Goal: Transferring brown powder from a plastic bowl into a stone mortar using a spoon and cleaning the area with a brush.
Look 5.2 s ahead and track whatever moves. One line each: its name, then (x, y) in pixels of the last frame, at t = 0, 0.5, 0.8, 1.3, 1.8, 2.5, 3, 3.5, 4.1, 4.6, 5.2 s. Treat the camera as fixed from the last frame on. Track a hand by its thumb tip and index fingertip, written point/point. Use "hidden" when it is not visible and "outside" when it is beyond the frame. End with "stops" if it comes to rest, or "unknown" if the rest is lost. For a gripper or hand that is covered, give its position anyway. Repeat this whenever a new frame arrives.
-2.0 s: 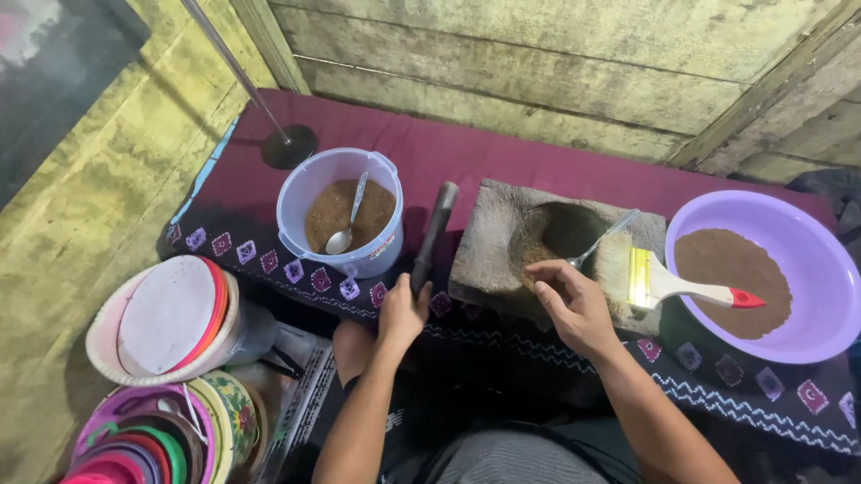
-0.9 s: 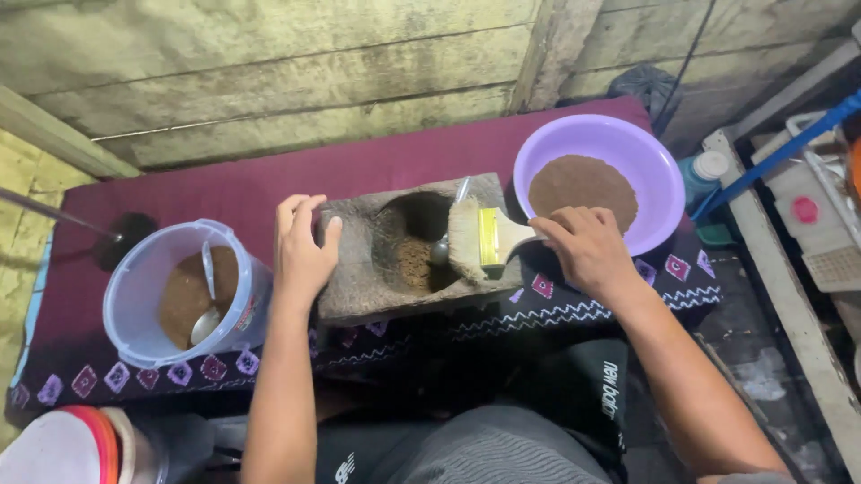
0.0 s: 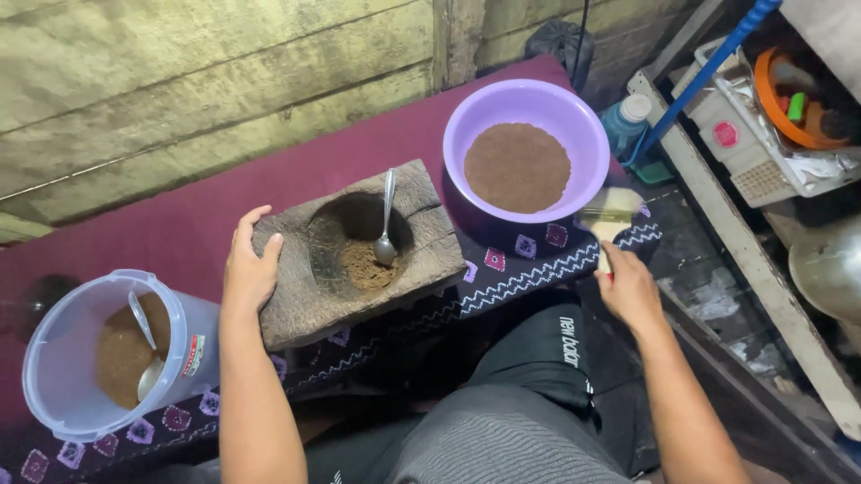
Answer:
paintbrush with red-tipped handle: (609, 229) (588, 208) stops
metal spoon: (387, 221) (387, 221) (379, 257) hidden hidden hidden hidden hidden hidden hidden (407, 231)
left hand: (278, 239)/(268, 208) (279, 246)/(267, 222) (277, 250)/(266, 228) (289, 219)/(279, 220) (294, 212)/(278, 217) (299, 206)/(278, 219) stops
right hand: (599, 274)/(604, 244) (419, 226)/(396, 218) (391, 232)/(388, 230) (395, 234)/(406, 236) (371, 236)/(368, 229) (391, 233)/(397, 237) (371, 223)/(378, 224) (359, 233)/(376, 235) (390, 228)/(399, 232) (390, 228)/(402, 231) (364, 267)/(382, 268)

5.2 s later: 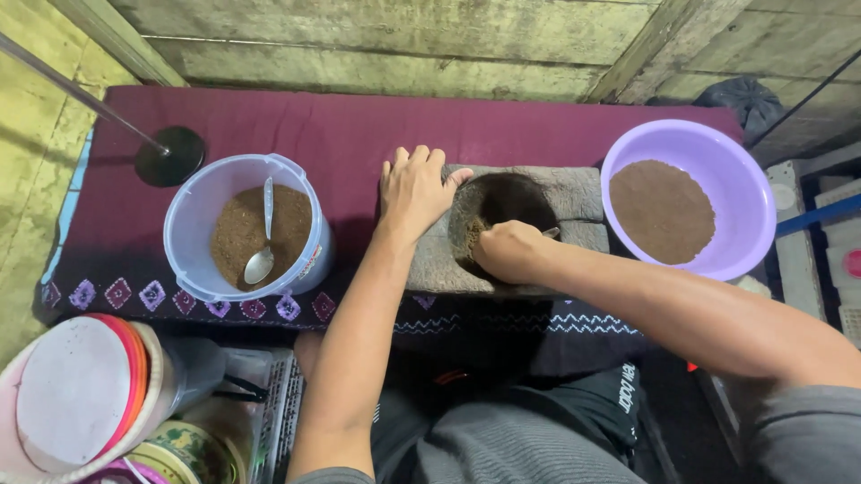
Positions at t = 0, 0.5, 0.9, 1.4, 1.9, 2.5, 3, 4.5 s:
metal spoon: (545, 235) (569, 201) (510, 201) hidden hidden (500, 234) hidden hidden
right hand: (484, 250)/(500, 258) (526, 213)/(537, 221) (529, 199)/(532, 200) (532, 239)/(539, 250) (506, 231)/(517, 241) (528, 233)/(539, 243) (518, 222)/(528, 232) (506, 237)/(519, 250)

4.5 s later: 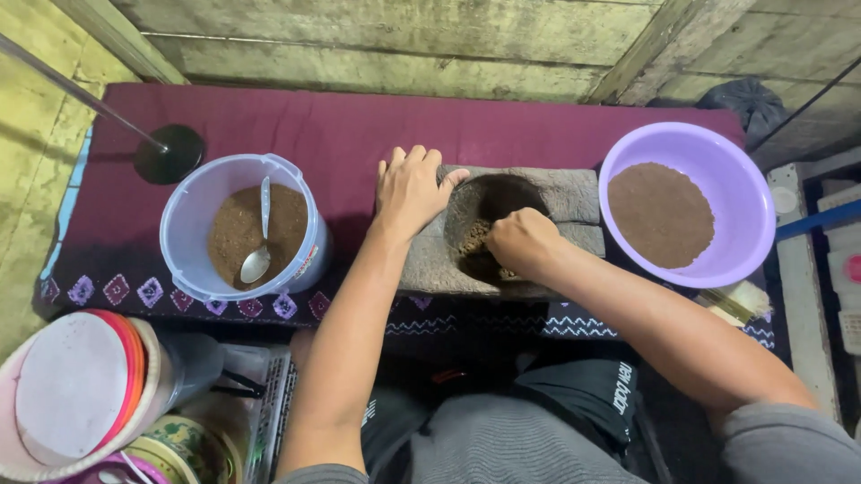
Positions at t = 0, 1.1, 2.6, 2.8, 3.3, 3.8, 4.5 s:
metal spoon: hidden hidden hidden hidden hidden (530, 228) (485, 262)
right hand: (504, 239)/(517, 252) (520, 263)/(531, 272) (533, 251)/(546, 266) (508, 241)/(521, 251) (517, 221)/(528, 232) (534, 230)/(533, 239) (514, 258)/(516, 271)

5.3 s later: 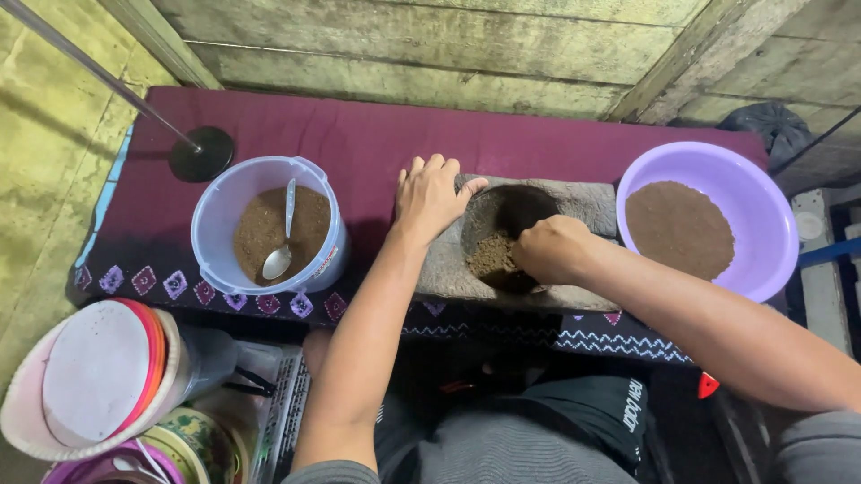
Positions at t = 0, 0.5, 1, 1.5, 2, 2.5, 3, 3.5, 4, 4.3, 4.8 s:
metal spoon: hidden hidden hidden (515, 261) hidden hidden hidden (526, 238) (568, 244) (494, 219) (310, 244)
left hand: (483, 181)/(451, 183) (484, 180)/(451, 182) (484, 183)/(452, 182) (484, 181)/(452, 182) (484, 181)/(451, 182) (482, 184)/(451, 183) (483, 183)/(452, 182) (481, 183)/(456, 176) (356, 240)/(349, 251) (216, 279)/(188, 269) (213, 270)/(189, 255)
right hand: (531, 254)/(546, 265) (542, 253)/(556, 259) (535, 270)/(535, 275) (529, 248)/(543, 260) (516, 266)/(531, 277) (516, 238)/(523, 250) (539, 237)/(556, 251) (531, 230)/(537, 229) (606, 242)/(601, 243) (522, 215)/(517, 211) (322, 216)/(329, 218)

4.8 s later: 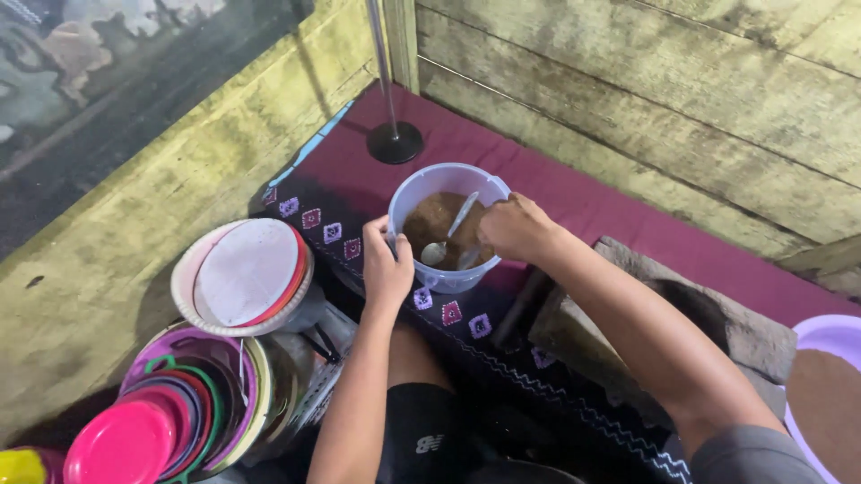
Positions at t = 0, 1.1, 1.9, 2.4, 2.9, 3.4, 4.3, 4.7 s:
metal spoon: (474, 253) (468, 229) stops
metal spoon: (451, 230) (461, 223) (687, 354) (679, 347) (671, 339) (698, 318) (700, 347) (700, 347)
purple plastic bowl: (829, 397) (829, 397) (829, 397) (829, 397) (829, 397) (829, 397) (860, 422) (856, 435)
left hand: (401, 238)/(389, 218) (401, 237)/(390, 217) (633, 285)/(635, 250) (619, 282)/(634, 246) (619, 281)/(636, 246) (618, 281)/(638, 247) (621, 282)/(644, 250) (632, 271)/(638, 254)
right hand: (491, 234)/(496, 238) (485, 210)/(478, 211) (713, 365)/(708, 366) (690, 362)/(680, 346) (710, 364)/(701, 354) (717, 343)/(705, 329) (807, 468)/(797, 454) outside/(807, 465)

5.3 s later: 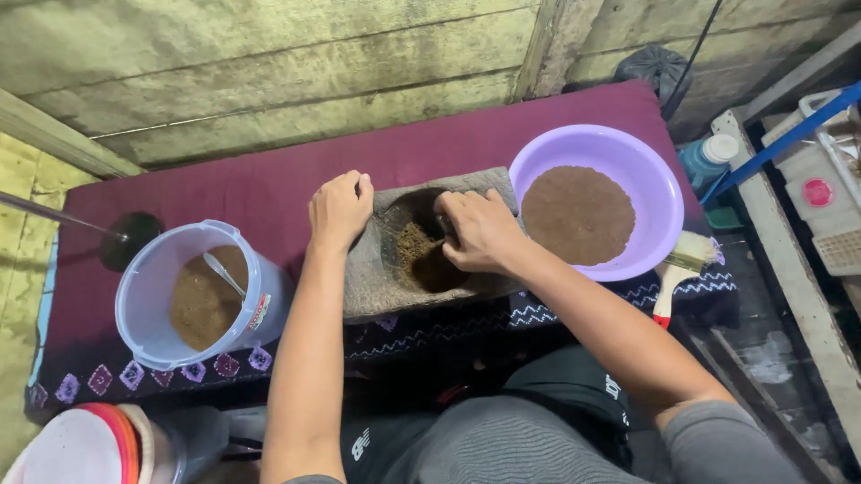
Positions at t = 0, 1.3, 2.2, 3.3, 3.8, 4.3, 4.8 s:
metal spoon: (441, 235) (454, 198) (509, 174) (612, 184) (619, 246) (642, 239) (631, 204)
left hand: (366, 177)/(360, 195) (372, 217)/(407, 196) (412, 188)/(460, 167) (485, 150)/(491, 148) (405, 165)/(402, 168) stops
right hand: (445, 245)/(446, 218) (466, 160)/(467, 175) (532, 135)/(526, 153) (631, 176)/(627, 179) (629, 239)/(624, 239) (654, 237)/(654, 238) (650, 204)/(652, 204)

